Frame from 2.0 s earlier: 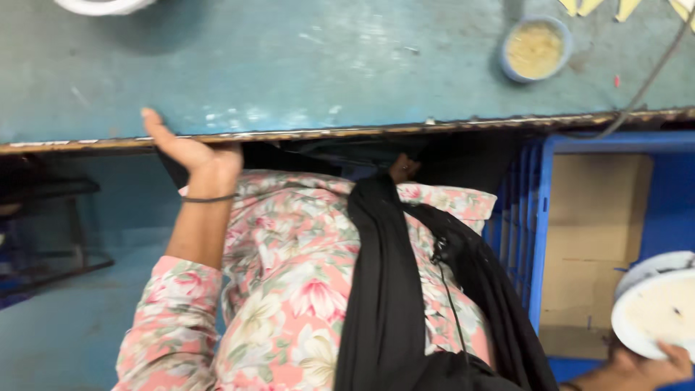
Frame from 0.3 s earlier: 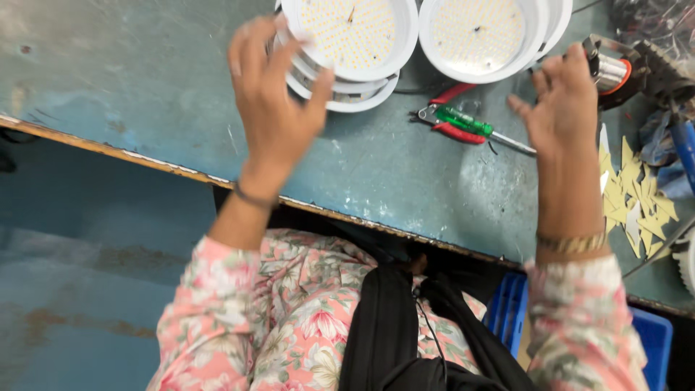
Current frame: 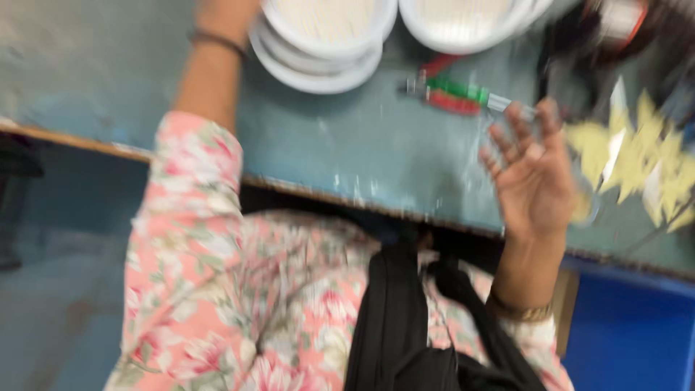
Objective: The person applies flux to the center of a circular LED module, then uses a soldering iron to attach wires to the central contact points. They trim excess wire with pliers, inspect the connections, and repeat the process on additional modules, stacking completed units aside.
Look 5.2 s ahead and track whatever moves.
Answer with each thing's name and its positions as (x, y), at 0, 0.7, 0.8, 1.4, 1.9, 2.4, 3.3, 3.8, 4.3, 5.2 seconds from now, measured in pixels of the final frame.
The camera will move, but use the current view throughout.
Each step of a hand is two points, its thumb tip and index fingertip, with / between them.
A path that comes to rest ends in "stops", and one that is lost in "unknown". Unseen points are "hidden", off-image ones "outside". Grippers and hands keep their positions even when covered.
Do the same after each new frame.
round white LED module: (362, 66) (407, 147) (406, 151) (400, 169) (399, 167) stops
right hand: (540, 150)/(545, 106) (510, 177)/(518, 178) (486, 183)/(504, 181) (434, 197)/(443, 187) (414, 227)/(419, 211) (385, 229)/(390, 214) (384, 224)/(387, 209) (388, 226)/(391, 211) stops

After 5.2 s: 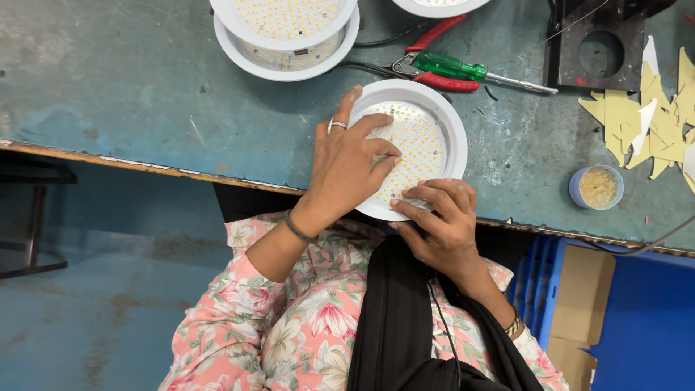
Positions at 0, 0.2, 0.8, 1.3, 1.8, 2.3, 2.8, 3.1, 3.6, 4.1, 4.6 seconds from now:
round white LED module: (397, 150) (399, 150) (434, 174) (454, 174) stops
small blue flux cup: (596, 188) (596, 188) (596, 188) (519, 189) (492, 178) (484, 177) (482, 178) (483, 180) (482, 182) (602, 181) (593, 182)
left hand: (393, 161)/(395, 158) (391, 160)/(390, 157) (429, 181)/(428, 177) (449, 182)/(448, 177) (454, 178)/(451, 176) (452, 177)/(447, 176) (452, 175)/(447, 176) (454, 179)/(446, 178) (453, 179)/(446, 178) (449, 176)/(444, 176) (439, 175)/(436, 178)
right hand: (394, 222)/(395, 204) (410, 226)/(423, 210) (546, 202)/(646, 192) (504, 215)/(599, 170) (485, 204)/(548, 142) (476, 202)/(536, 143) (476, 202)/(535, 143) (477, 204)/(534, 145) (477, 206)/(536, 148) (571, 206)/outside (560, 198)/(674, 180)

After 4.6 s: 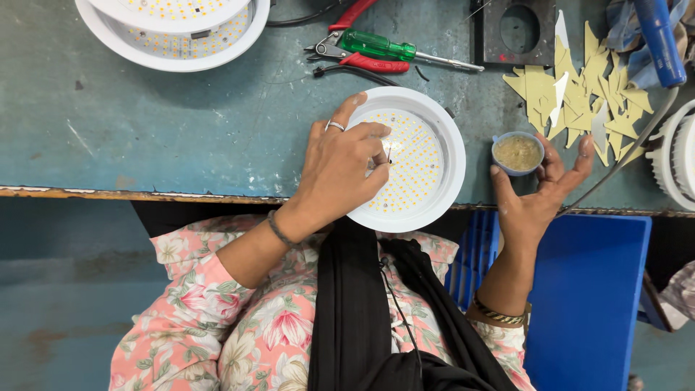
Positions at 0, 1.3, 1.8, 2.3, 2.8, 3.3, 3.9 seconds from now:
round white LED module: (395, 159) (373, 120) (381, 159) stops
blue-handled soldering iron: hidden hidden (665, 29) outside (558, 210) (524, 199) (519, 202)
left hand: (379, 163)/(376, 167) (358, 122)/(353, 130) (371, 158)/(369, 159) (369, 166)/(369, 160) (372, 169)/(372, 160) (373, 165)/(371, 161) (370, 168)/(368, 165)
right hand: (492, 171)/(582, 146) (591, 71)/(614, 46) outside outside (556, 199)/(599, 194) (512, 186)/(527, 190) (506, 185)/(522, 185)

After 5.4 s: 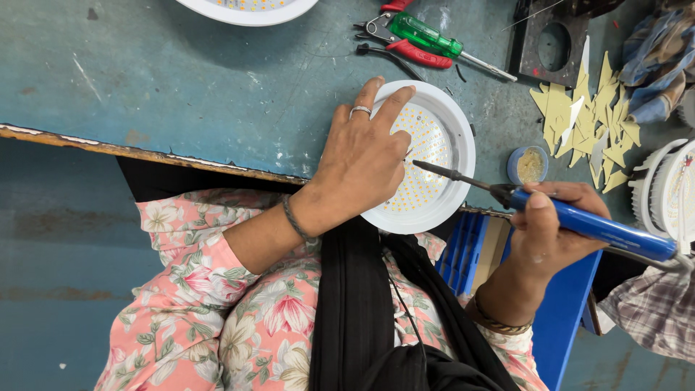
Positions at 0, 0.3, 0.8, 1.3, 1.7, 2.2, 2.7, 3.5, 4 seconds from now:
round white LED module: (406, 156) (407, 159) (378, 142) (352, 124) stops
blue-handled soldering iron: (554, 211) (535, 173) (479, 165) (427, 130) (423, 134) (414, 140) stops
left hand: (391, 159)/(389, 151) (383, 152)/(385, 116) (321, 136)/(324, 77) (347, 137)/(341, 129) (343, 126)/(335, 127) (342, 125)/(338, 123) (331, 129)/(339, 116) (327, 121)/(319, 113) (322, 108)/(306, 121)
right hand: (544, 198)/(556, 197) (530, 189)/(546, 158) (457, 187)/(474, 163) (393, 152)/(420, 120) (395, 153)/(418, 123) (393, 153)/(410, 126) stops

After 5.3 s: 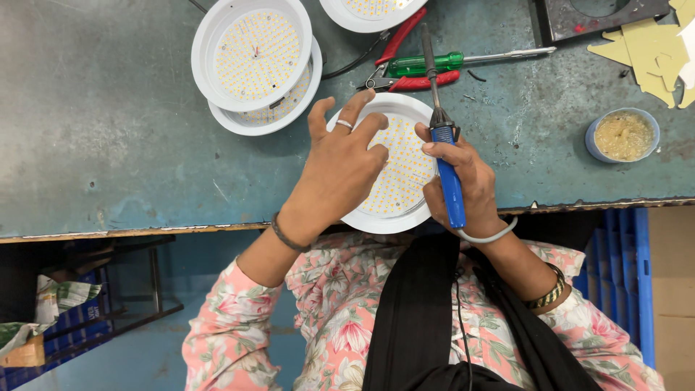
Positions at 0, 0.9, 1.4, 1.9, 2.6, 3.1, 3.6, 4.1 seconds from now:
round white LED module: (389, 162) (388, 157) (392, 155) (395, 152) (400, 155) stops
blue-handled soldering iron: (444, 152) (449, 148) (451, 155) outside outside outside stops
left hand: (376, 158)/(374, 162) (388, 142)/(373, 149) (398, 166)/(372, 138) (390, 160)/(385, 153) (386, 154)/(384, 152) (400, 165)/(402, 160) stops
right hand: (437, 173)/(432, 146) (444, 170)/(442, 140) (449, 167)/(452, 128) (677, 134)/outside outside outside (427, 161)/(409, 148) (421, 162)/(408, 155)

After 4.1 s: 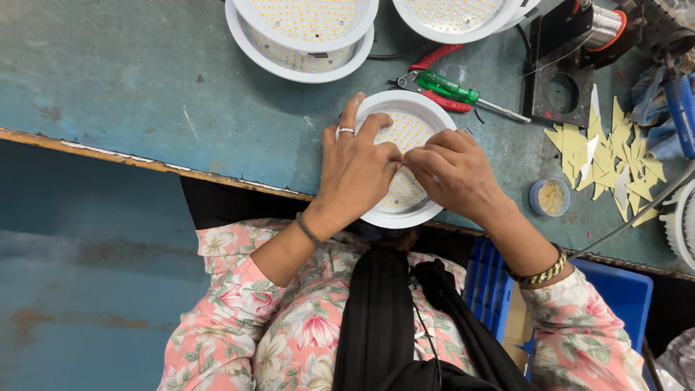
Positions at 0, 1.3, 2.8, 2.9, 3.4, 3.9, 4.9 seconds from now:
right hand: (411, 169)/(409, 158) (433, 157)/(434, 119) (416, 162)/(420, 114) (422, 159)/(426, 114) (417, 163)/(413, 138) (432, 157)/(423, 144) (443, 151)/(439, 115)

